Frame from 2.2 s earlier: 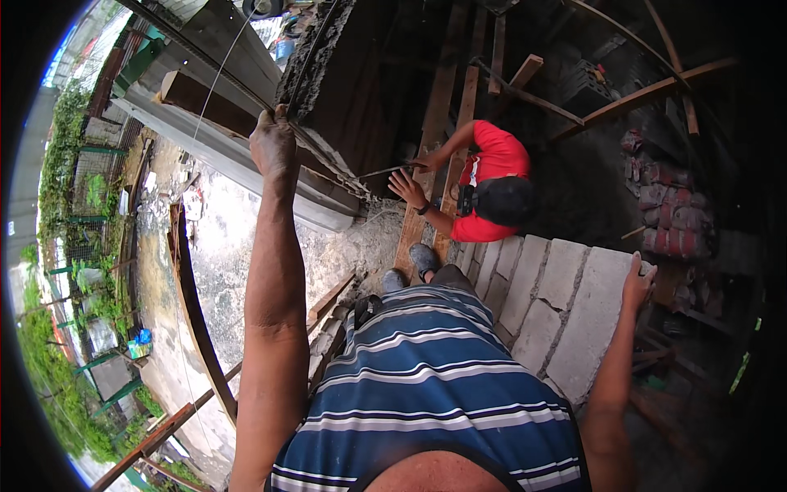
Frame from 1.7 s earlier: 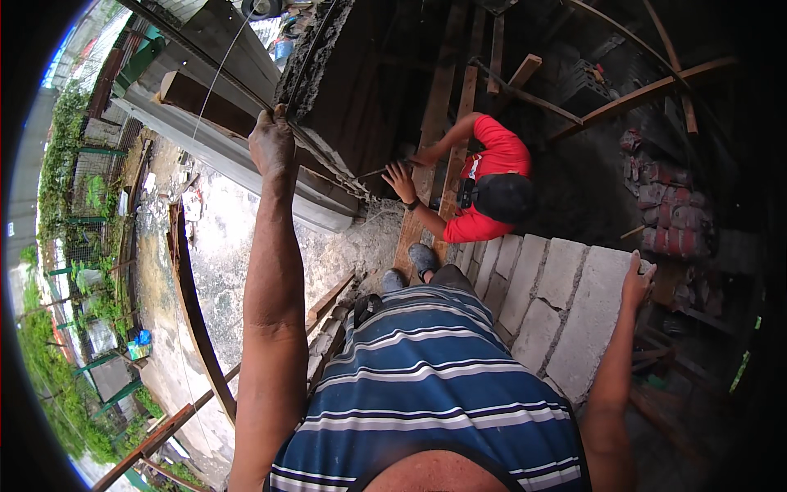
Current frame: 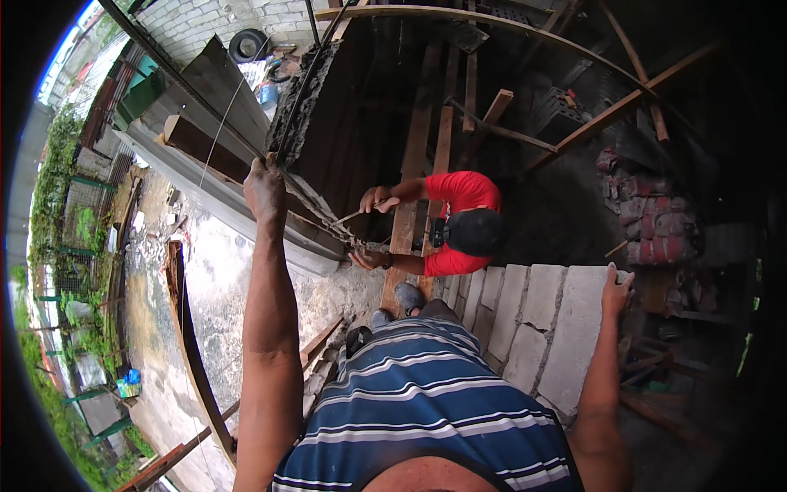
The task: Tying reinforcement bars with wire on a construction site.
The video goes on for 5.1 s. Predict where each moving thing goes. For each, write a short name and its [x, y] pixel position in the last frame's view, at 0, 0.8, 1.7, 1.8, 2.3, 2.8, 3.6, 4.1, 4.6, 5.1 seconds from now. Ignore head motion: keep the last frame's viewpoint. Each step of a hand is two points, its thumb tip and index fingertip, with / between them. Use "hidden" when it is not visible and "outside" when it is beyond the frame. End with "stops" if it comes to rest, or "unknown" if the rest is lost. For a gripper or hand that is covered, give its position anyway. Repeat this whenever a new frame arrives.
long steel reinforcement bar: [264, 159] [265, 162] [267, 162] [259, 167] [266, 161] [272, 160] [272, 158] [276, 153] [284, 151] [290, 153]
left hand: [271, 149]/[266, 164] [277, 157]/[262, 160] [276, 158]/[270, 166] [269, 160]/[264, 167] [274, 155]/[270, 164] [282, 158]/[277, 164] [282, 158]/[275, 165] [284, 159]/[280, 168] [288, 156]/[290, 161] [294, 162]/[295, 162]
right hand: [612, 263]/[635, 269] [612, 263]/[634, 269] [612, 261]/[635, 268] [607, 259]/[631, 268] [630, 267]/[640, 271] [619, 271]/[632, 272] [621, 266]/[632, 267] [621, 257]/[632, 261] [605, 259]/[633, 256] [604, 263]/[631, 257]

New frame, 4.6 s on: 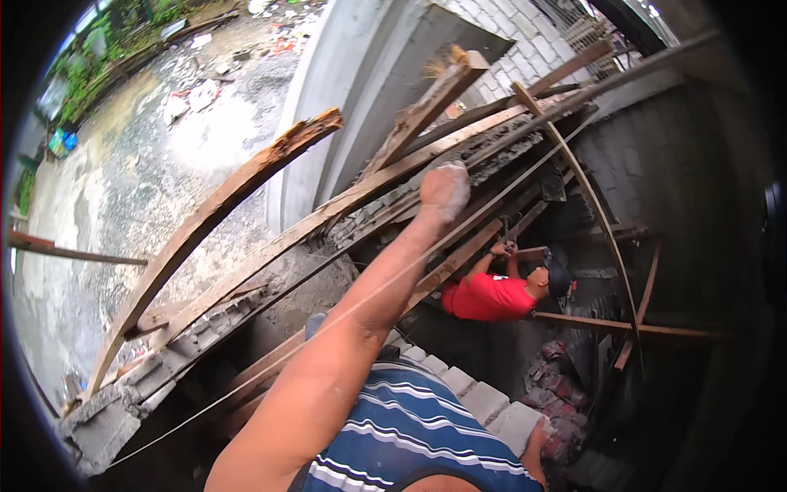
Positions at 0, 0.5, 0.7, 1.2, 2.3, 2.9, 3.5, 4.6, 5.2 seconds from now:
long steel reinforcement bar: [462, 166] [465, 173] [468, 170] [457, 169] [432, 155] [424, 151] [402, 137] [445, 157] hidden
left hand: [462, 172]/[455, 175] [462, 182]/[459, 181] [463, 181]/[459, 179] [462, 174]/[448, 174] [451, 159]/[428, 146] [447, 156]/[420, 138] [414, 138]/[409, 129] [456, 166]/[436, 160] unknown

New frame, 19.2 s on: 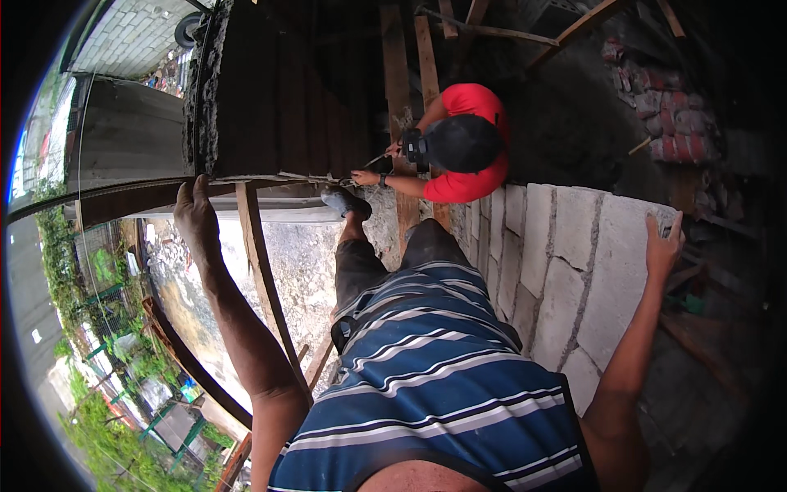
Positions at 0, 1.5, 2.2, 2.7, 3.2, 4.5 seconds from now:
long steel reinforcement bar: [193, 180] [193, 177] [199, 169] stops
left hand: [200, 172]/[191, 177] [200, 167]/[195, 173] [205, 162]/[201, 164] stops

